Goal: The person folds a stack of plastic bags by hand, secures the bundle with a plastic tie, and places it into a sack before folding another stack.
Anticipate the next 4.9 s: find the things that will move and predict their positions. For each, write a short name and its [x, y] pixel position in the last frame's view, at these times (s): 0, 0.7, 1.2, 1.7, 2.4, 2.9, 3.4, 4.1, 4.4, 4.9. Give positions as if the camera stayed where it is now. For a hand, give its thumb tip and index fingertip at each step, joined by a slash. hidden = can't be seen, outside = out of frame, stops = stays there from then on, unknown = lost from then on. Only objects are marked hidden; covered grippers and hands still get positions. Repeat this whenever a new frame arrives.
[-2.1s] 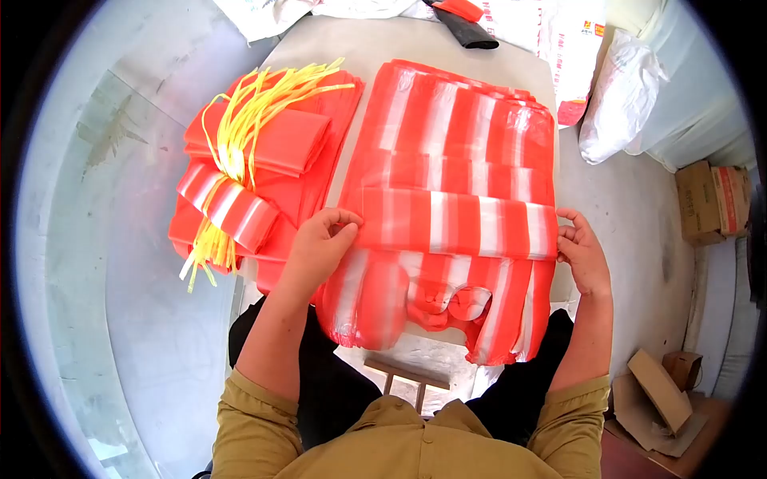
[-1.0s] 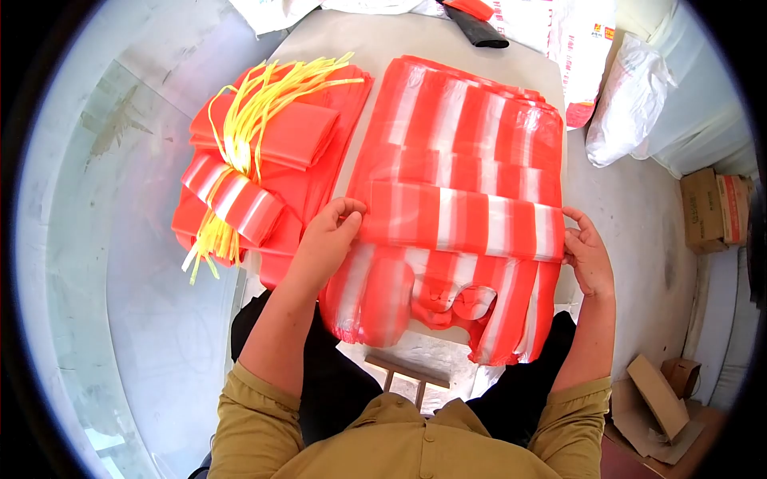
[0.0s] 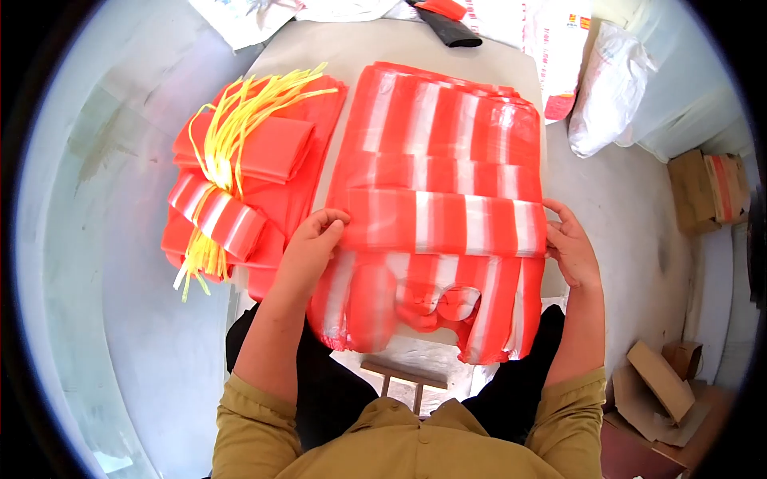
folded bundle of red-and-white striped plastic bags: [446, 222] [448, 223] [452, 225] [461, 226] [464, 229] [456, 226] [446, 219] [447, 224] [456, 225] [471, 212]
left hand: [341, 221]/[349, 219] [346, 221]/[349, 224] [348, 234]/[343, 233] [349, 235]/[344, 237] [349, 234]/[346, 238] [411, 264]/[422, 215] [369, 244]/[384, 204] [387, 223]/[385, 183] [418, 252]/[433, 207] [391, 241]/[402, 214]
right hand: [543, 221]/[539, 204] [543, 224]/[538, 205] [543, 224]/[540, 204] [541, 232]/[539, 202] [549, 232]/[548, 204] [483, 258]/[488, 217] [506, 252]/[490, 215] [489, 240]/[495, 205] [456, 252]/[448, 214] [539, 212]/[537, 186]

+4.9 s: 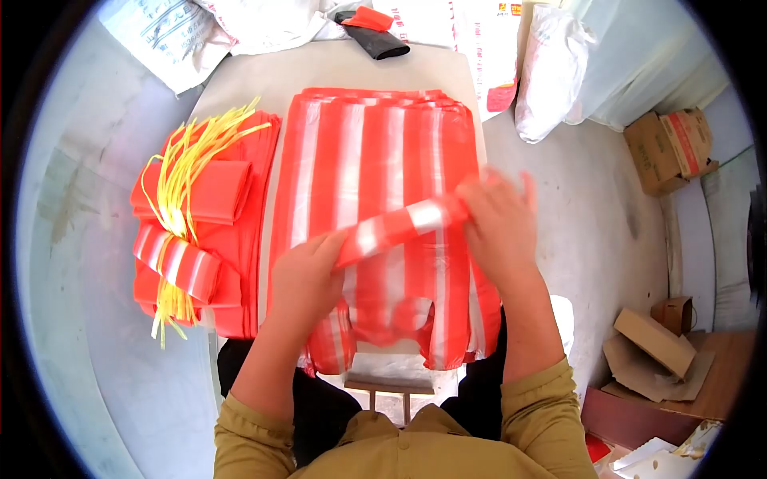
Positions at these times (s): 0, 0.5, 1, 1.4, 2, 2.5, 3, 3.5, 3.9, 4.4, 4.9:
folded bundle of red-and-white striped plastic bags: [401, 225] [405, 242] [409, 240] [406, 242] [408, 244] [404, 230] [409, 230] [412, 231] [419, 232] [410, 224] [372, 252]
yellow plastic tie strip: hidden hidden hidden hidden hidden hidden hidden hidden [200, 207] [366, 255] [401, 190]
left hand: [332, 266]/[338, 239] [378, 291]/[367, 236] [388, 292]/[379, 244] [380, 303]/[390, 264] [380, 312]/[391, 268] [389, 304]/[389, 260] [350, 310]/[367, 270] [208, 241]/[196, 230] [210, 235]/[208, 223] [343, 270]/[347, 269] [358, 267]/[349, 245]
right hand: [472, 212]/[465, 187] [429, 234]/[435, 191] [389, 265]/[379, 223] [435, 188]/[406, 181] [417, 216]/[422, 180] [406, 232]/[442, 189] [406, 240]/[438, 184] [406, 237]/[442, 184] [416, 232]/[446, 186] [413, 257]/[450, 170] [382, 272]/[396, 197]

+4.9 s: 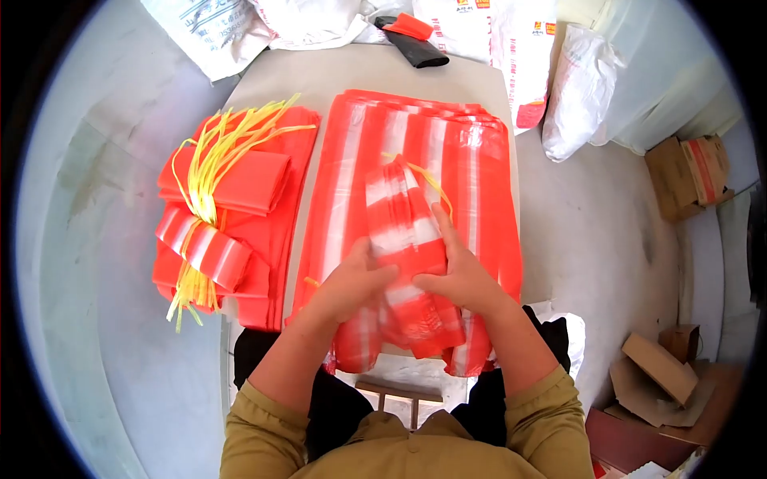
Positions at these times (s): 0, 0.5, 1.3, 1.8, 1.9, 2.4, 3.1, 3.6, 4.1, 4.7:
yellow plastic tie strip: [441, 198] [453, 251] [421, 261] [432, 252] [437, 244] [427, 249] [423, 254] [425, 257] [417, 243] [423, 246]
left hand: [395, 268]/[384, 247] [393, 259]/[368, 221] [381, 271]/[393, 261] [398, 261]/[397, 257] [400, 260]/[399, 254] [415, 261]/[415, 249] [418, 256]/[417, 255] [414, 250]/[417, 252] [394, 238]/[393, 236] [380, 232]/[383, 244]
right hand: [418, 276]/[436, 204] [475, 250]/[476, 248] [434, 262]/[420, 248] [448, 242]/[446, 232] [458, 236]/[458, 220] [431, 257]/[429, 247] [437, 250]/[433, 243] [433, 261]/[426, 247] [449, 241]/[449, 238] [464, 242]/[463, 241]

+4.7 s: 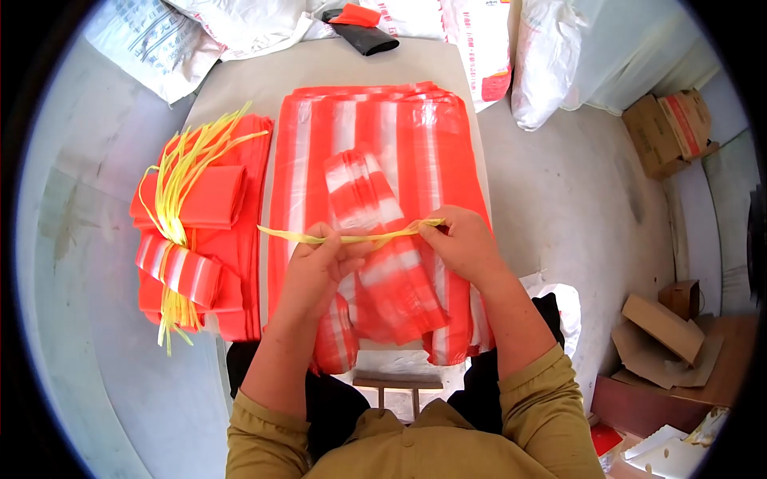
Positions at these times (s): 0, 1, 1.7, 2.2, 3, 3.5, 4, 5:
folded bundle of red-and-white striped plastic bags: [382, 245] [382, 244] [374, 256] [376, 256] [378, 256] [380, 256] [384, 257] [393, 270]
yellow plastic tie strip: [381, 237] [375, 244] [392, 251] [378, 245] [381, 246] [388, 249] [386, 253] [393, 270]
left hand: [334, 228]/[337, 240] [351, 238]/[357, 247] [379, 260]/[379, 242] [376, 248]/[376, 249] [379, 254]/[376, 250] [377, 253]/[376, 252] [359, 245]/[358, 240] [377, 272]/[376, 246]
right hand: [425, 226]/[425, 226] [394, 238]/[399, 246] [384, 254]/[384, 255] [387, 255]/[379, 242] [390, 255]/[382, 234] [401, 256]/[394, 225] [418, 272]/[412, 254] [421, 227]/[436, 187]

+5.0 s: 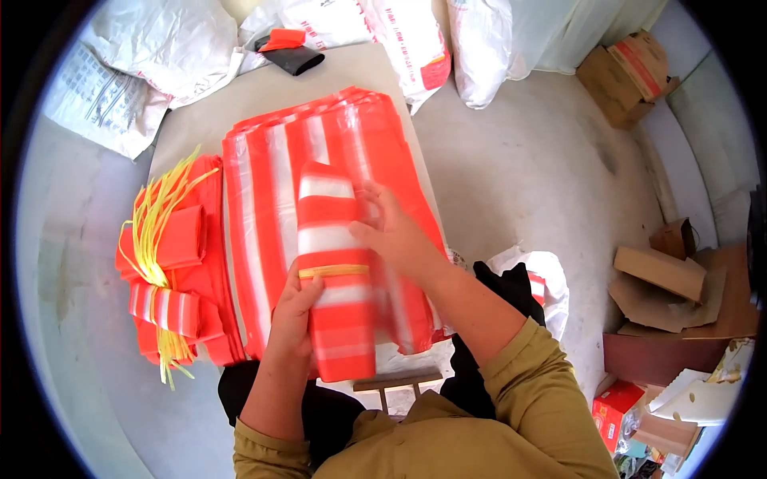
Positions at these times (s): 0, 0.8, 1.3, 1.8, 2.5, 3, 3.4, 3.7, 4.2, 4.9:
folded bundle of red-and-white striped plastic bags: [334, 271] [357, 260] [375, 244] [378, 244] [378, 243] [378, 244] [379, 243] [381, 244] [382, 244] [385, 251]
yellow plastic tie strip: [334, 271] [356, 267] [374, 245] [375, 243] [375, 242] [374, 242] [373, 241] [374, 241] [379, 242] [371, 251]
left hand: [317, 275]/[317, 252] [343, 279]/[340, 252] [380, 301]/[360, 261] [379, 296]/[365, 266] [380, 293]/[367, 263] [380, 294]/[368, 264] [383, 296]/[370, 265] [385, 296]/[371, 266] [390, 301]/[372, 264] [387, 307]/[373, 271]
right hand: [349, 226]/[363, 185] [366, 226]/[386, 174] [387, 207]/[410, 165] [395, 215]/[409, 173] [402, 232]/[400, 184] [402, 245]/[396, 190] [398, 239]/[398, 188] [394, 238]/[399, 185] [393, 223]/[397, 179] [372, 278]/[354, 250]

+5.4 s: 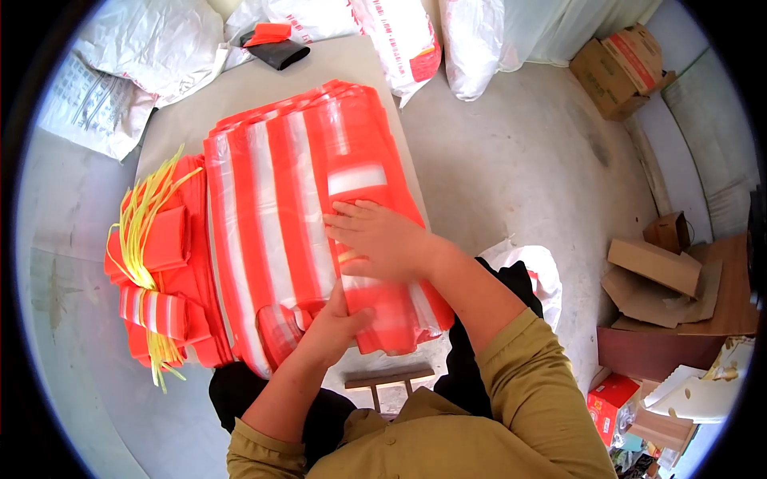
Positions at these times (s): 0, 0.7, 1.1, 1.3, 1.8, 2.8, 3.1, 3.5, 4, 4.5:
folded bundle of red-and-white striped plastic bags: [372, 251] [369, 251] [369, 253] [370, 253] [367, 248] [368, 247] [368, 245] [367, 240] [372, 249] [391, 259]
yellow plastic tie strip: [349, 256] [369, 251] [347, 258] [352, 255] [360, 244] [361, 241] [360, 239] [359, 234] [339, 232] [367, 238]
right hand: [349, 266]/[330, 227] [338, 198]/[334, 166] [331, 240]/[322, 206] [330, 230]/[322, 196] [384, 237]/[389, 182] [381, 228]/[393, 181] [378, 233]/[391, 183] [372, 222]/[386, 183] [354, 257]/[338, 254] [359, 246]/[365, 248]

